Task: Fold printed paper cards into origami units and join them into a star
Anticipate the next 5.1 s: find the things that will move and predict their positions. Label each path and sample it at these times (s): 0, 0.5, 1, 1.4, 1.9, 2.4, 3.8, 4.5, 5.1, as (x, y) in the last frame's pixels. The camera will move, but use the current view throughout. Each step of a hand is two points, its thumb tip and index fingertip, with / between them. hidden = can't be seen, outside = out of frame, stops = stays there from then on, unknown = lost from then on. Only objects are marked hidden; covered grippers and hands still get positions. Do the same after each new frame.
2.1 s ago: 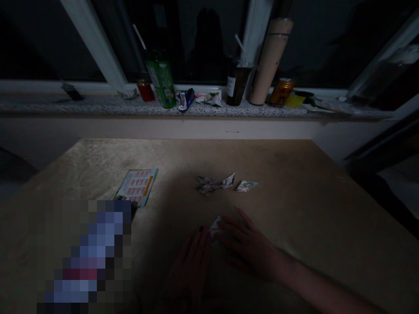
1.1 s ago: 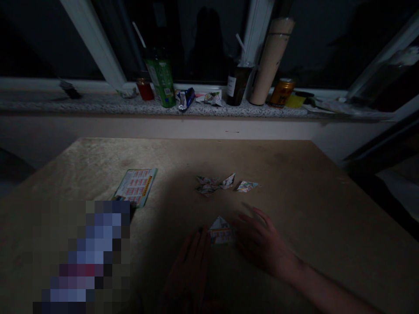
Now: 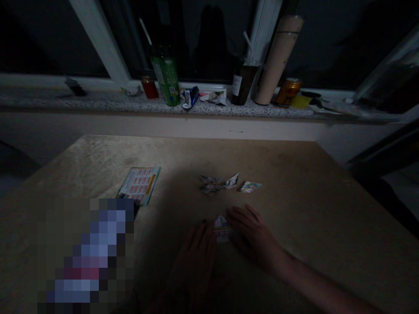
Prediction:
folded printed paper card: (222, 229) (223, 228) (226, 228) (225, 222) (226, 224) (218, 224) (221, 228) (228, 232) (229, 231)
left hand: (224, 277)/(217, 233) (225, 234)/(223, 214) (222, 232)/(224, 220) (217, 226)/(210, 203) (211, 220)/(228, 217) (230, 236)/(228, 237) (230, 238)/(224, 244) (229, 235)/(225, 249) (228, 239)/(225, 243)
right hand: (234, 234)/(224, 219) (236, 231)/(227, 220) (235, 230)/(237, 229) (242, 225)/(240, 227) (248, 231)/(239, 231) (245, 243)/(235, 241) (235, 239)/(233, 250) (238, 229)/(238, 245) (241, 225)/(252, 246)

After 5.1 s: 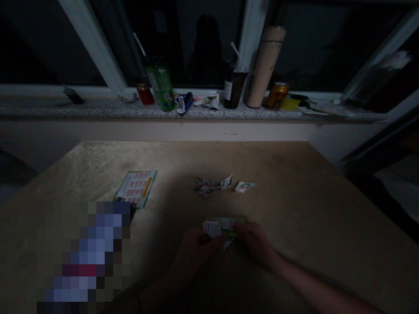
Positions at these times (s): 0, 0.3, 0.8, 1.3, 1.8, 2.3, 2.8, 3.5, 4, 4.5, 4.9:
folded printed paper card: (223, 230) (224, 234) (226, 238) (228, 238) (231, 238) (232, 235) (228, 236) (229, 234) (229, 237) stops
left hand: (222, 238)/(220, 242) (219, 227)/(220, 241) (214, 227)/(216, 238) (216, 227)/(219, 245) (219, 229)/(211, 257) (220, 231)/(213, 255) (209, 225)/(211, 252) (218, 236)/(215, 256) (217, 235)/(213, 258) (216, 235)/(216, 246) (216, 233)/(216, 248)
right hand: (234, 223)/(245, 244) (232, 224)/(245, 244) (234, 225)/(237, 239) (236, 227)/(224, 237) (234, 229)/(222, 234) (225, 239)/(218, 238) (221, 234)/(216, 235) (223, 235)/(217, 235) (222, 238)/(214, 239) (222, 239)/(212, 237) (221, 238)/(210, 240)

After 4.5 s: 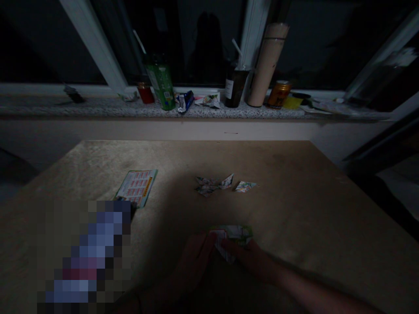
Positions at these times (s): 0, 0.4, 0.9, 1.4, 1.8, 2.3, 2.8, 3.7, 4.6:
folded printed paper card: (230, 238) (229, 239) (229, 239) (222, 234) (222, 235) (222, 240) (223, 246) (223, 245) (222, 233)
left hand: (217, 235)/(216, 246) (216, 234)/(216, 248) (216, 237)/(218, 249) (211, 227)/(212, 240) (210, 229)/(216, 244) (219, 232)/(228, 238) (217, 232)/(224, 250) (212, 232)/(214, 246) (216, 223)/(212, 244)
right hand: (222, 240)/(213, 237) (221, 239)/(211, 240) (221, 241)/(209, 240) (237, 229)/(223, 229) (229, 227)/(230, 243) (228, 237)/(215, 227) (227, 239)/(217, 236) (230, 242)/(219, 232) (230, 223)/(232, 239)

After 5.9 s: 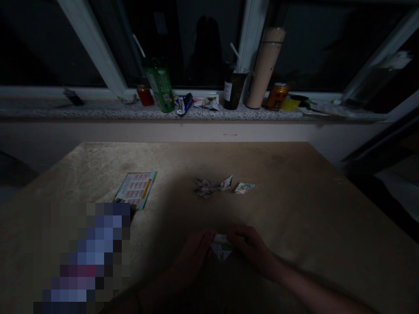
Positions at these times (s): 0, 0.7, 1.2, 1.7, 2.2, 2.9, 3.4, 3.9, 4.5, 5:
folded printed paper card: (221, 245) (221, 247) (224, 247) (225, 246) (223, 236) (223, 231) (223, 239) (224, 243) (224, 246) (222, 235)
left hand: (212, 234)/(217, 238) (211, 234)/(215, 237) (211, 237)/(213, 234) (216, 237)/(216, 247) (213, 231)/(212, 242) (205, 224)/(206, 233) (217, 234)/(219, 238) (220, 239)/(222, 244) (218, 237)/(221, 242) (212, 227)/(216, 235)
right hand: (227, 234)/(230, 247) (223, 236)/(224, 247) (223, 235)/(222, 242) (223, 235)/(222, 241) (225, 229)/(225, 234) (235, 218)/(236, 228) (230, 228)/(231, 237) (226, 236)/(222, 241) (226, 235)/(226, 241) (228, 227)/(223, 229)

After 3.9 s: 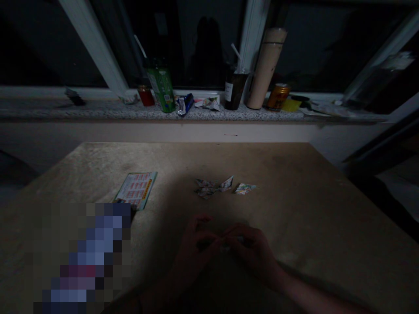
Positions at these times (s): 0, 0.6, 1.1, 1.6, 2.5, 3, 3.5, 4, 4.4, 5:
folded printed paper card: (225, 244) (225, 247) (223, 236) (224, 234) (217, 232) (218, 223) (217, 220) (217, 224) stops
left hand: (220, 240)/(222, 245) (218, 238)/(222, 242) (213, 228)/(216, 236) (206, 223)/(215, 228) (200, 219)/(210, 225) (200, 220)/(210, 223) (203, 219)/(202, 206) (215, 226)/(218, 232) (216, 233)/(218, 236) (219, 232)/(216, 247)
right hand: (227, 237)/(222, 242) (227, 235)/(227, 242) (229, 228)/(224, 230) (238, 220)/(230, 235) (234, 229)/(227, 229) (234, 230)/(229, 229) (235, 232)/(231, 228) (232, 231)/(236, 216) (230, 231)/(234, 251) (237, 225)/(232, 255)

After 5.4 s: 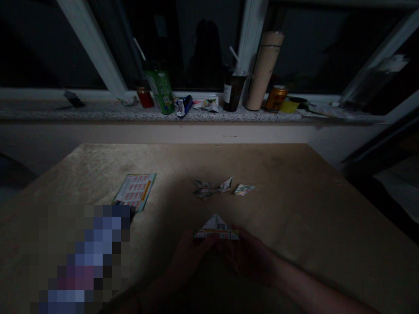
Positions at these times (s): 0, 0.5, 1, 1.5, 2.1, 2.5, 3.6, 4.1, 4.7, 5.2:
folded printed paper card: (217, 228) (215, 229) (216, 230) (216, 230) (220, 227) (218, 226) (216, 223) (219, 232) (222, 236) (224, 242)
left hand: (217, 234)/(214, 241) (216, 234)/(214, 242) (219, 235)/(218, 252) (219, 235)/(218, 252) (212, 228)/(219, 250) (209, 225)/(217, 248) (211, 223)/(218, 245) (211, 227)/(216, 248) (215, 230)/(217, 233) (220, 234)/(223, 236)
right hand: (230, 226)/(221, 246) (230, 227)/(223, 246) (230, 235)/(226, 246) (229, 234)/(234, 252) (229, 229)/(235, 247) (229, 227)/(235, 249) (234, 229)/(239, 243) (233, 238)/(237, 252) (227, 231)/(233, 243) (224, 232)/(217, 225)

